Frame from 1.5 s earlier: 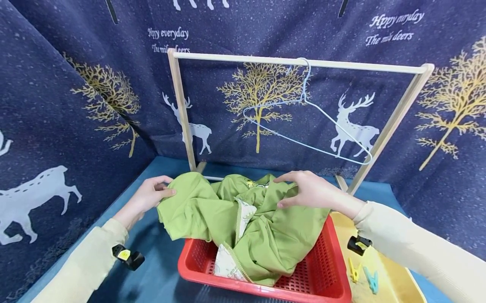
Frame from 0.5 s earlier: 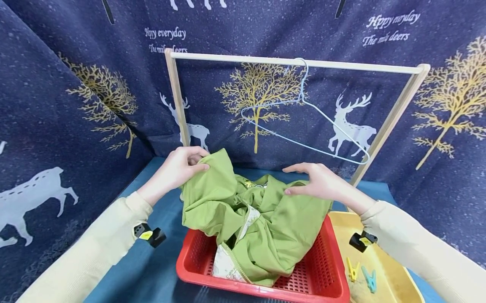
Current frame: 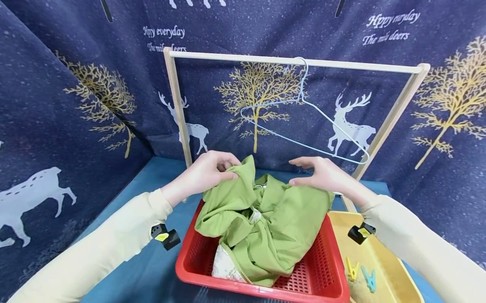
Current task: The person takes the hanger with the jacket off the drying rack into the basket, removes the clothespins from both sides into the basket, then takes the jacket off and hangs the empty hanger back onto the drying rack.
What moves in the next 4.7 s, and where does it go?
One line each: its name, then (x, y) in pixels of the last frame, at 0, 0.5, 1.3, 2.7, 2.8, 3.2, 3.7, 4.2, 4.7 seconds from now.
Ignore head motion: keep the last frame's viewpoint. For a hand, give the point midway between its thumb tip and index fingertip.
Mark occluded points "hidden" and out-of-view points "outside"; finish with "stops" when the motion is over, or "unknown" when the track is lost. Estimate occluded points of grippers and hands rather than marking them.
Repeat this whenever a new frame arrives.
left hand: (238, 173) (258, 204) (259, 228) (252, 227) (251, 230) (251, 240) (250, 248) stops

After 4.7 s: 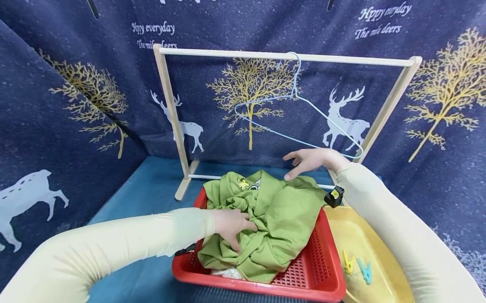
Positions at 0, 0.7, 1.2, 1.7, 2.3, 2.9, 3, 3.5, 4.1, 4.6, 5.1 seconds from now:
green jacket: (263, 226) (263, 225) (263, 225) (263, 224) (261, 224) (256, 225) (254, 225) (250, 228) (246, 228) stops
left hand: (247, 243) (248, 241) (248, 241) (248, 242) (248, 242) (246, 243) (245, 243) (232, 233) (234, 188) (236, 173) (244, 167)
right hand: (283, 168) (298, 187) (300, 194) (303, 190) (297, 190) (278, 199) (276, 203) (270, 214) (261, 237) (260, 243) (260, 248)

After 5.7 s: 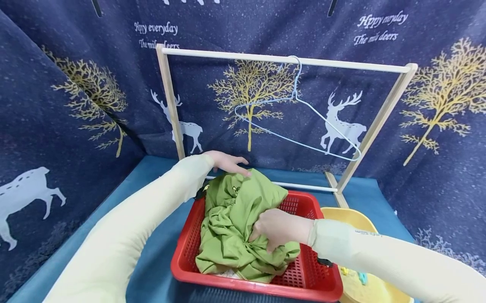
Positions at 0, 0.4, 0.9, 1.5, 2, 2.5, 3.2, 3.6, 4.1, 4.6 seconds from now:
green jacket: (244, 227) (244, 227) (246, 227) (247, 226) (248, 227) (250, 229) (251, 230) (253, 233) (253, 236) (251, 237)
left hand: (249, 169) (251, 176) (249, 183) (247, 179) (251, 182) (253, 186) (251, 205) (251, 215) (246, 227) (242, 236)
right hand: (259, 250) (259, 249) (261, 246) (261, 238) (263, 203) (268, 182) (269, 190) (268, 198) (267, 223) (268, 241)

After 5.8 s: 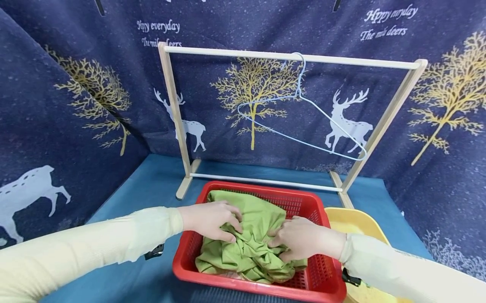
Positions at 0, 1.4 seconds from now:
left hand: (237, 239) (236, 229)
right hand: (273, 253) (275, 236)

